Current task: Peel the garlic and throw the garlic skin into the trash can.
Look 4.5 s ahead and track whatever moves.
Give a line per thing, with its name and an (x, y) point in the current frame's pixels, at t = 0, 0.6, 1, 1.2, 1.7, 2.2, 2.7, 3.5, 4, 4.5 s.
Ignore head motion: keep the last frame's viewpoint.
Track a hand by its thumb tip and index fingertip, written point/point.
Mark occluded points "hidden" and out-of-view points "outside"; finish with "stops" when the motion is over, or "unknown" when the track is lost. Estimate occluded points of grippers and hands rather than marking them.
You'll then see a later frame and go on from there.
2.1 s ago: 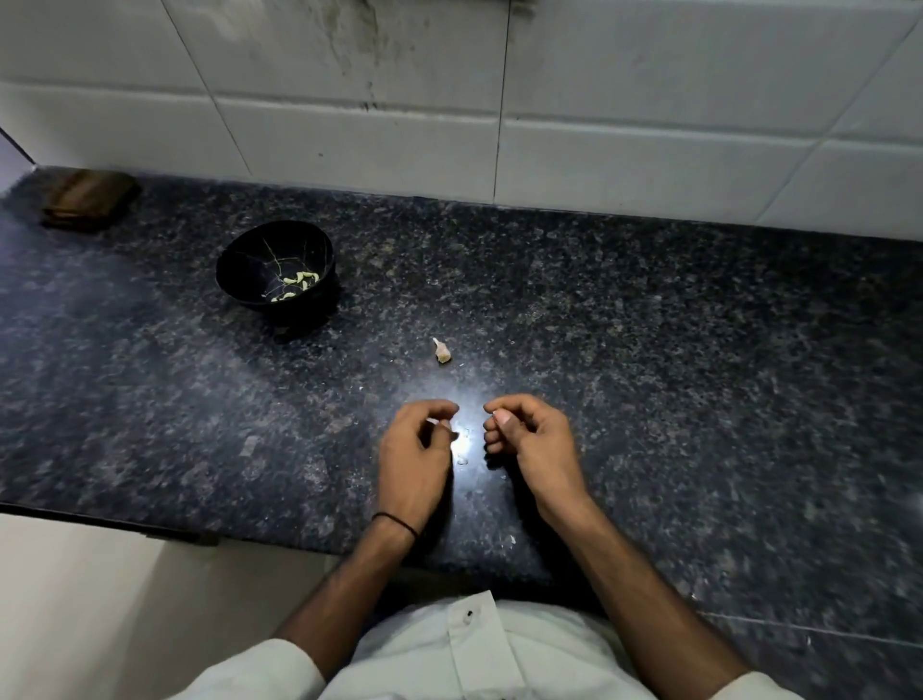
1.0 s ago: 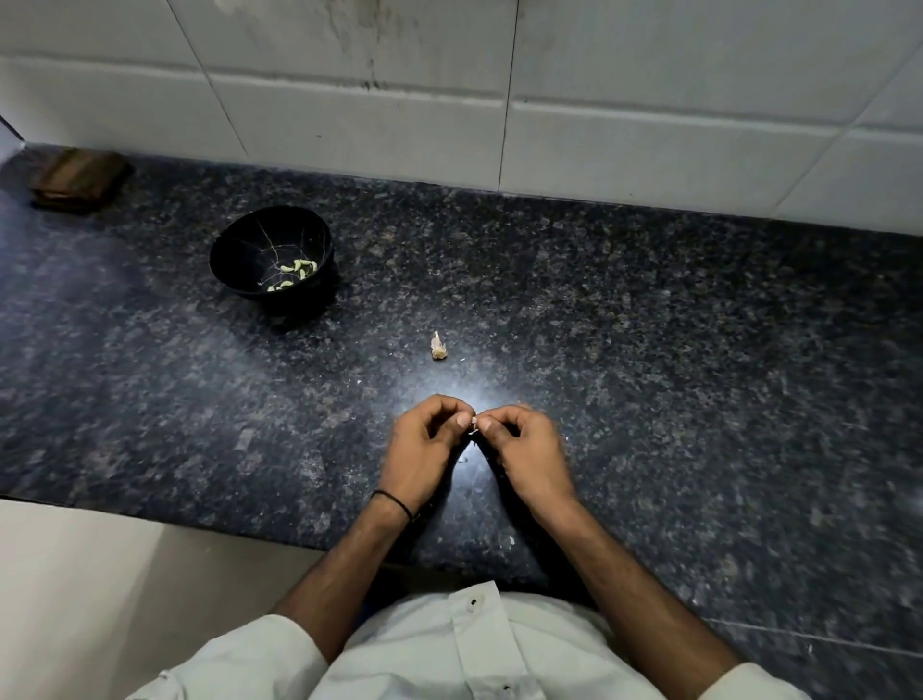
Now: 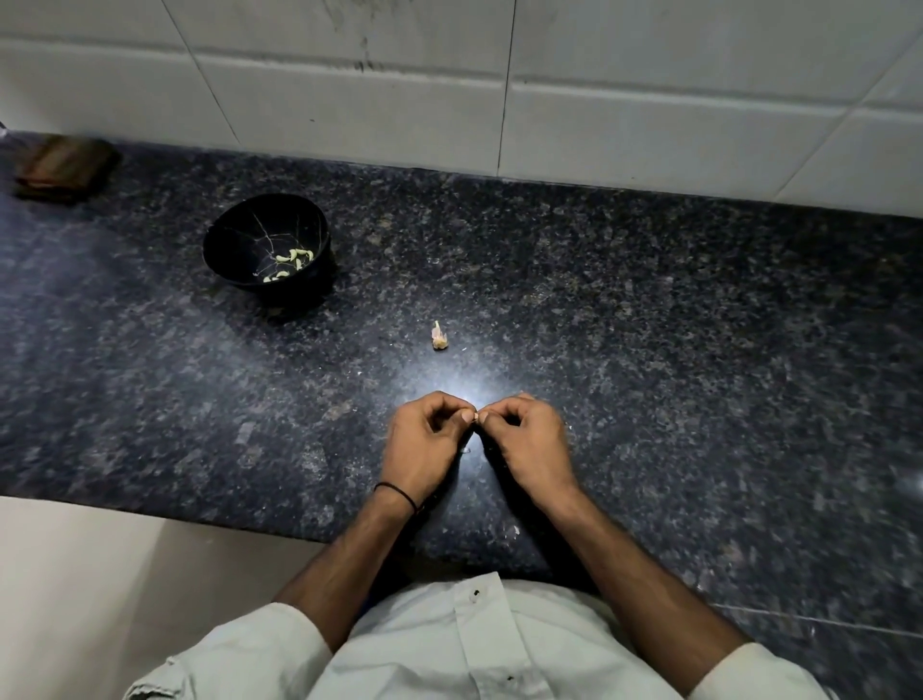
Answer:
left hand: (469, 415)/(475, 415) (470, 409)/(476, 411) (468, 405)/(477, 412) (465, 398)/(474, 418) (465, 392)/(472, 421) (465, 410)/(476, 406) (463, 416)/(477, 410) (464, 407)/(471, 426) (465, 409)/(464, 427) (456, 409)/(461, 422)
right hand: (479, 414)/(478, 423) (478, 413)/(478, 427) (478, 406)/(479, 422) (477, 406)/(476, 423) (477, 407)/(477, 419) (481, 403)/(477, 414) (497, 401)/(491, 417) (482, 405)/(481, 415) stops

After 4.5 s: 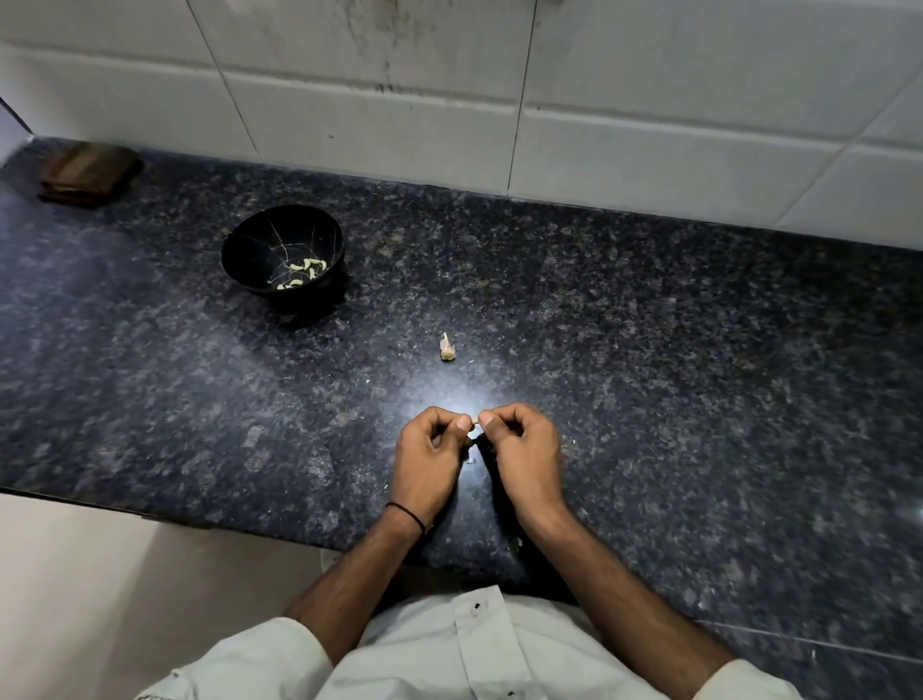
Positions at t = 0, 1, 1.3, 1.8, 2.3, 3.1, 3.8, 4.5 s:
small garlic clove: (476, 423) (475, 427) (478, 421) (483, 415) (480, 421) (481, 422) (477, 419) (454, 407)
left hand: (463, 420)/(467, 433) (463, 421)/(462, 437) (454, 417)/(455, 434) (463, 426)/(467, 416) (472, 423)/(478, 426) (473, 424)/(483, 430) (469, 420)/(476, 415) (444, 407)/(450, 406)

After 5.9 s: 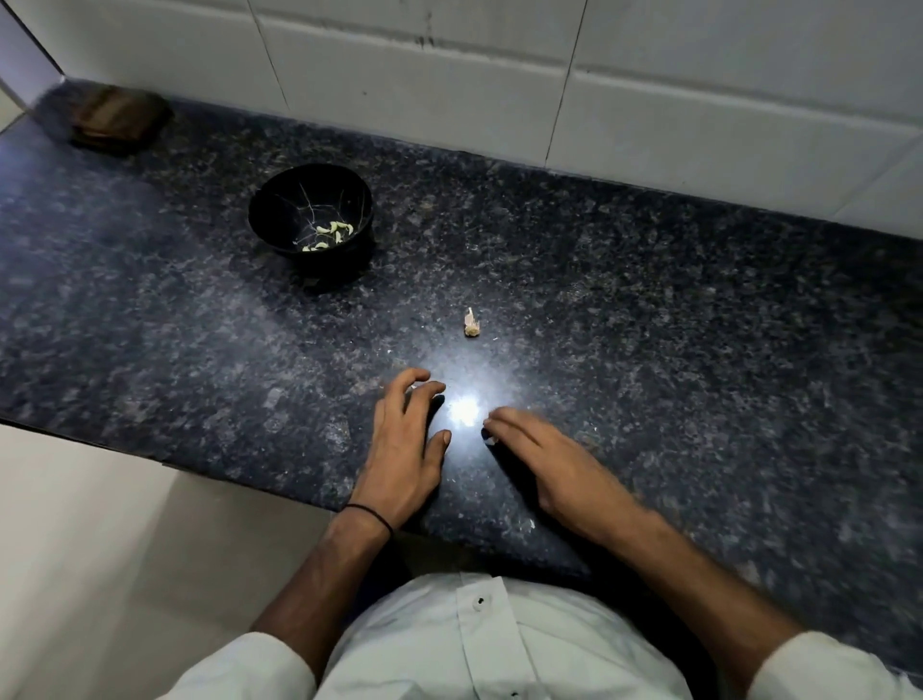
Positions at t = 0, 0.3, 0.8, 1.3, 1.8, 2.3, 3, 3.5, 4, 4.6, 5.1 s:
bits of papery garlic skin: (498, 429) (498, 429) (498, 429) hidden hidden hidden (538, 491) outside outside outside hidden
left hand: (440, 434)/(440, 391) (442, 436)/(455, 410) (443, 439)/(453, 416) (421, 432)/(443, 420) (424, 435)/(444, 422) (422, 441)/(444, 423) (445, 443)/(469, 437) (515, 571)/(546, 576) outside outside outside
right hand: (537, 457)/(489, 417) (552, 433)/(543, 389) (535, 386)/(503, 357) (507, 477)/(485, 446) (530, 501)/(509, 484) (527, 486)/(509, 473) (555, 484)/(566, 465) (599, 678)/(621, 662) outside outside outside

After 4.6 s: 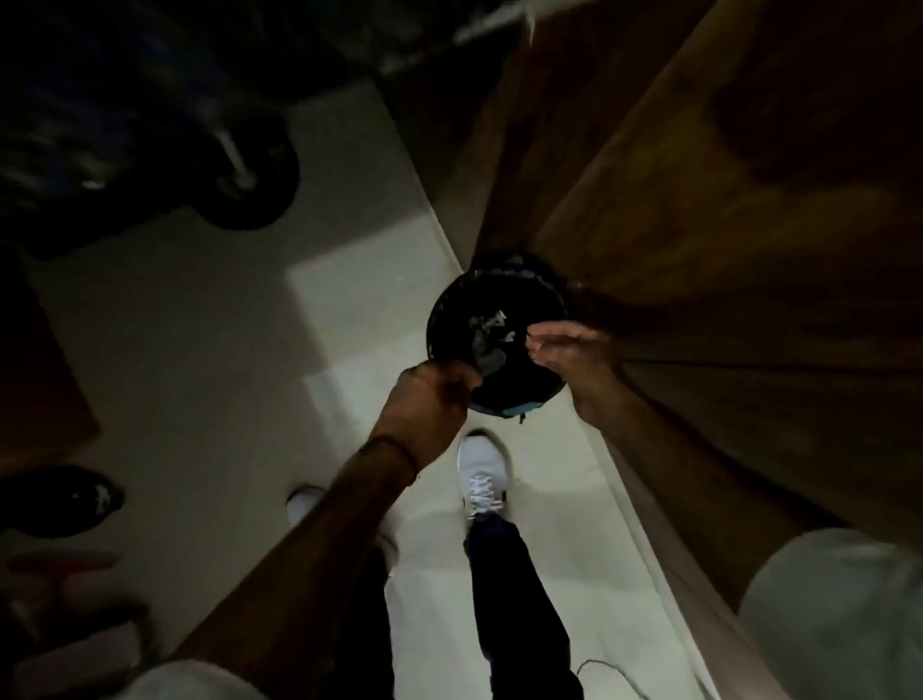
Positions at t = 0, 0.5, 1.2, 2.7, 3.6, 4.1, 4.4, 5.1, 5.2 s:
left hand: (458, 387)/(477, 382) (456, 383)/(469, 380) (416, 401)/(433, 389) unknown
right hand: (534, 356)/(531, 339) (540, 336)/(531, 335) (507, 368)/(491, 359) unknown

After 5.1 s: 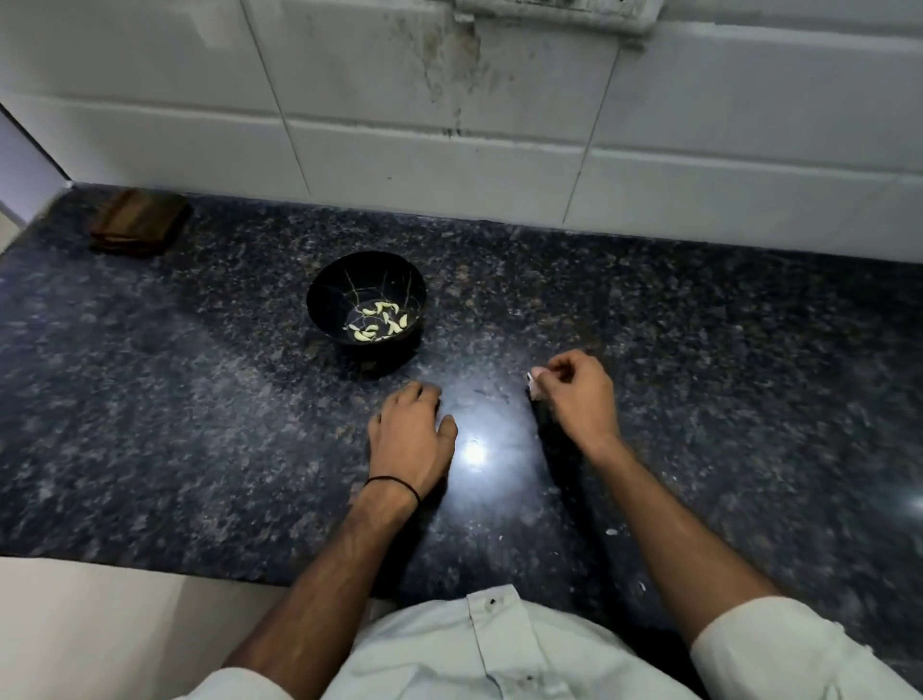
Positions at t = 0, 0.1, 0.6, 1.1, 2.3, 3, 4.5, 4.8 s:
partial garlic bulb with stem: (535, 384) (536, 386) (571, 409) (605, 429) (628, 410) (620, 401) (549, 434) (550, 433)
left hand: (448, 417)/(439, 395) (468, 421)/(462, 400) (527, 423)/(536, 407) (598, 415)/(600, 412) (609, 419)/(616, 407) (608, 414)/(610, 402) (524, 431)/(539, 402) (574, 453)/(578, 439)
right hand: (535, 373)/(546, 372) (522, 389)/(541, 386) (571, 412)/(563, 407) (605, 421)/(599, 408) (628, 407)/(621, 404) (616, 403)/(611, 406) (591, 449)/(586, 454) (587, 455)/(584, 464)

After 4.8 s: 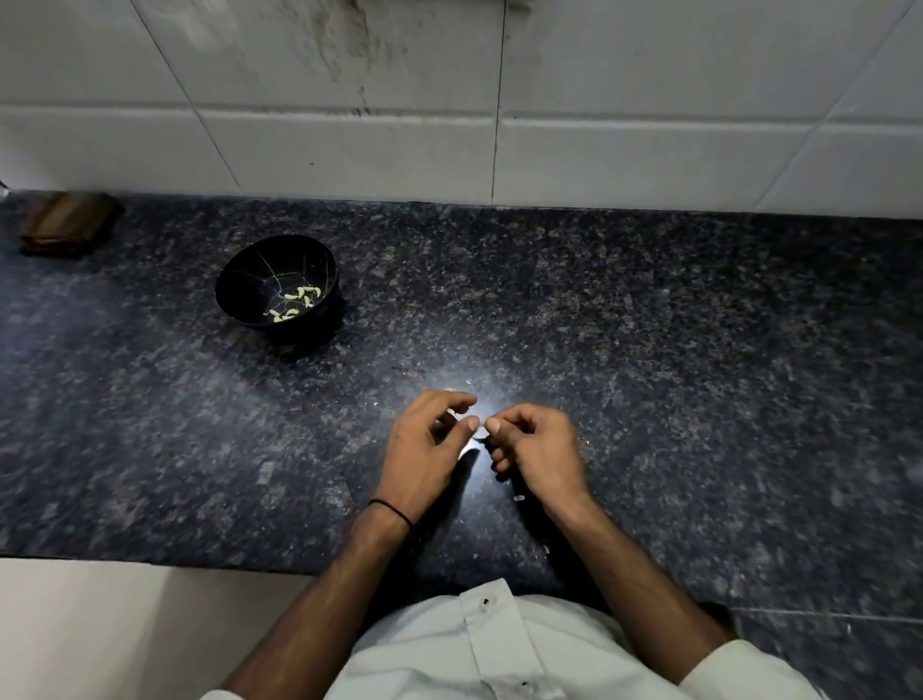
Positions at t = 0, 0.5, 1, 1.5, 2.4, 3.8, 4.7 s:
left hand: (472, 419)/(476, 405) (468, 437)/(475, 435) (470, 439)/(481, 434) (477, 437)/(490, 435) (467, 425)/(474, 431) (463, 412)/(471, 431) (466, 424)/(481, 428)
right hand: (492, 422)/(487, 431) (487, 440)/(474, 447) (487, 442)/(476, 454) (501, 434)/(488, 454) (496, 419)/(497, 443) (484, 417)/(473, 429) (484, 425)/(483, 439)

